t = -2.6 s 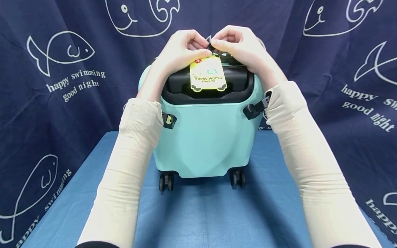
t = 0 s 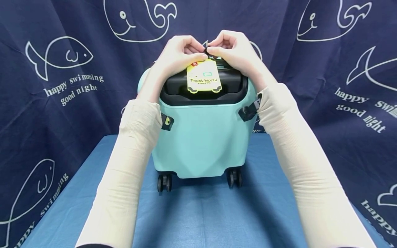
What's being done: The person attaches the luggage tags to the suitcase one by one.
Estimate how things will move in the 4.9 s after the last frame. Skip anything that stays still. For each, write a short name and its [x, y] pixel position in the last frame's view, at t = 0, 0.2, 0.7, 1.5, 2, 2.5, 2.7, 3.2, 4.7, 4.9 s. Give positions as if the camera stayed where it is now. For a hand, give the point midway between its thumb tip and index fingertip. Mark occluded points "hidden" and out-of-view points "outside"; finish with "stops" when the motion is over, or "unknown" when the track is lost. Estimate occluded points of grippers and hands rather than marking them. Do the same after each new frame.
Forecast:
left hand: [208, 53] [208, 53] [208, 53] [208, 53] [208, 53] [207, 53] [207, 53] [207, 54] [200, 63] [198, 73]

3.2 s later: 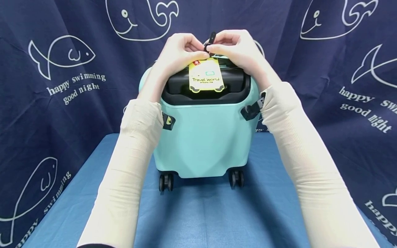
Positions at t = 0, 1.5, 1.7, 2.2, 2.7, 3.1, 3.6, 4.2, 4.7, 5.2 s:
left hand: [209, 52] [202, 62] [200, 72] [201, 85] [203, 83] [204, 81] [204, 84] stops

